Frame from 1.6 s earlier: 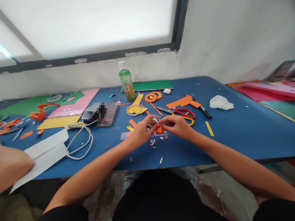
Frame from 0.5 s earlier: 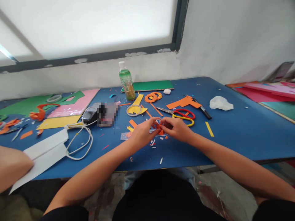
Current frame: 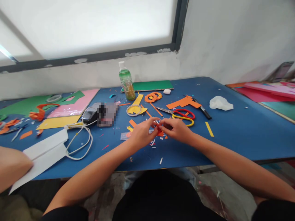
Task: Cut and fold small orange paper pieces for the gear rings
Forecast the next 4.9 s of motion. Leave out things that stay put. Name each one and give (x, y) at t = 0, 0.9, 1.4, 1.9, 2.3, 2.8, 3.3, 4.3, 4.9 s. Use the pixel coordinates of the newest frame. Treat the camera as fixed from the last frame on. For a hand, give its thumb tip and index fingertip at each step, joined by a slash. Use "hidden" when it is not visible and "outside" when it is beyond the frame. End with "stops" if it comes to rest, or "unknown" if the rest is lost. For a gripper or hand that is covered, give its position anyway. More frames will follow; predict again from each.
right hand: (160, 128)/(159, 128) (159, 130)/(160, 132) (159, 129)/(161, 132) stops

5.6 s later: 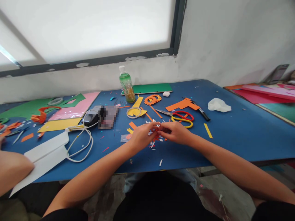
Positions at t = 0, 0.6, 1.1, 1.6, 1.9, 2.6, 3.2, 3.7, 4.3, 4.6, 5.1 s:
folded orange paper piece: (156, 134) (157, 133) (159, 133) (158, 130) (158, 130) (156, 128) (155, 130) (157, 129) stops
blue and silver drawing compass: hidden hidden hidden hidden (172, 127) (169, 129) (173, 107) (173, 112) (173, 115) stops
left hand: (155, 131)/(159, 124) (157, 129)/(157, 123) (159, 130)/(158, 121) (158, 127)/(157, 119) (158, 127)/(156, 118) (154, 126)/(156, 118) (155, 125)/(156, 120) stops
right hand: (159, 133)/(161, 134) (159, 131)/(160, 133) (161, 131)/(162, 134) (162, 124)/(162, 127) (173, 112)/(174, 114) (168, 130)/(169, 130) (168, 115)/(170, 117) (164, 124)/(165, 124) (166, 125)/(165, 126) stops

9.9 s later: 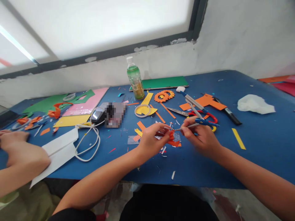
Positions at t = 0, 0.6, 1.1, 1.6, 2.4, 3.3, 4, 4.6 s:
folded orange paper piece: (172, 138) (171, 141) (171, 140) (171, 140) (168, 136) (162, 133) (163, 116) (164, 116)
blue and silver drawing compass: (198, 117) (194, 115) (194, 119) (194, 122) (197, 122) hidden (182, 97) (177, 103)
left hand: (171, 133)/(170, 130) (169, 134)/(169, 131) (168, 134)/(169, 131) (170, 134)/(169, 131) (165, 131)/(167, 127) (158, 130)/(161, 123) (160, 114)/(163, 105) (161, 114)/(163, 104)
right hand: (182, 127)/(183, 130) (181, 126)/(181, 132) (180, 128)/(180, 133) (180, 131)/(178, 136) (183, 130)/(183, 133) unknown

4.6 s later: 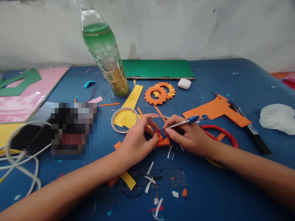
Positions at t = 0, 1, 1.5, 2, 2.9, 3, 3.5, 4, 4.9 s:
blue and silver drawing compass: (188, 121) (189, 125) (192, 125) (192, 126) (195, 127) (196, 130) (196, 132) (198, 134) (199, 136)
left hand: (157, 135)/(160, 117) (157, 133)/(158, 121) (158, 131)/(158, 121) (158, 131)/(158, 122) (158, 130)/(158, 122) (158, 129)/(157, 122) (158, 126)/(157, 120) stops
right hand: (167, 130)/(165, 131) (166, 132)/(165, 133) (167, 130)/(165, 131) (167, 132)/(164, 133) (168, 130)/(165, 131) (168, 131)/(165, 132) (168, 133)/(165, 134) (168, 136)/(165, 137) (168, 138)/(165, 141)

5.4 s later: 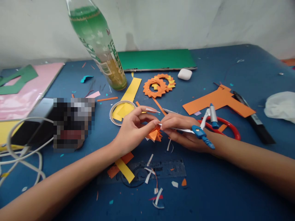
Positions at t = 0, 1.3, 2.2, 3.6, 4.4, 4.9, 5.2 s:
folded orange paper piece: (155, 133) (161, 130) (161, 128) (163, 130) (163, 124) (164, 124) (162, 128)
blue and silver drawing compass: (198, 128) (191, 113) (192, 114) (189, 115) (201, 118) (202, 116) (200, 128)
left hand: (162, 121)/(157, 113) (161, 123)/(157, 117) (157, 125)/(160, 119) (157, 127)/(163, 123) (150, 113)/(145, 104) (162, 130)/(159, 117) (166, 138)/(163, 123)
right hand: (167, 132)/(163, 135) (163, 128)/(163, 121) (163, 125)/(164, 120) (164, 126)/(163, 123) (166, 121)/(167, 116) (166, 121)/(168, 115) (167, 123)/(167, 119)

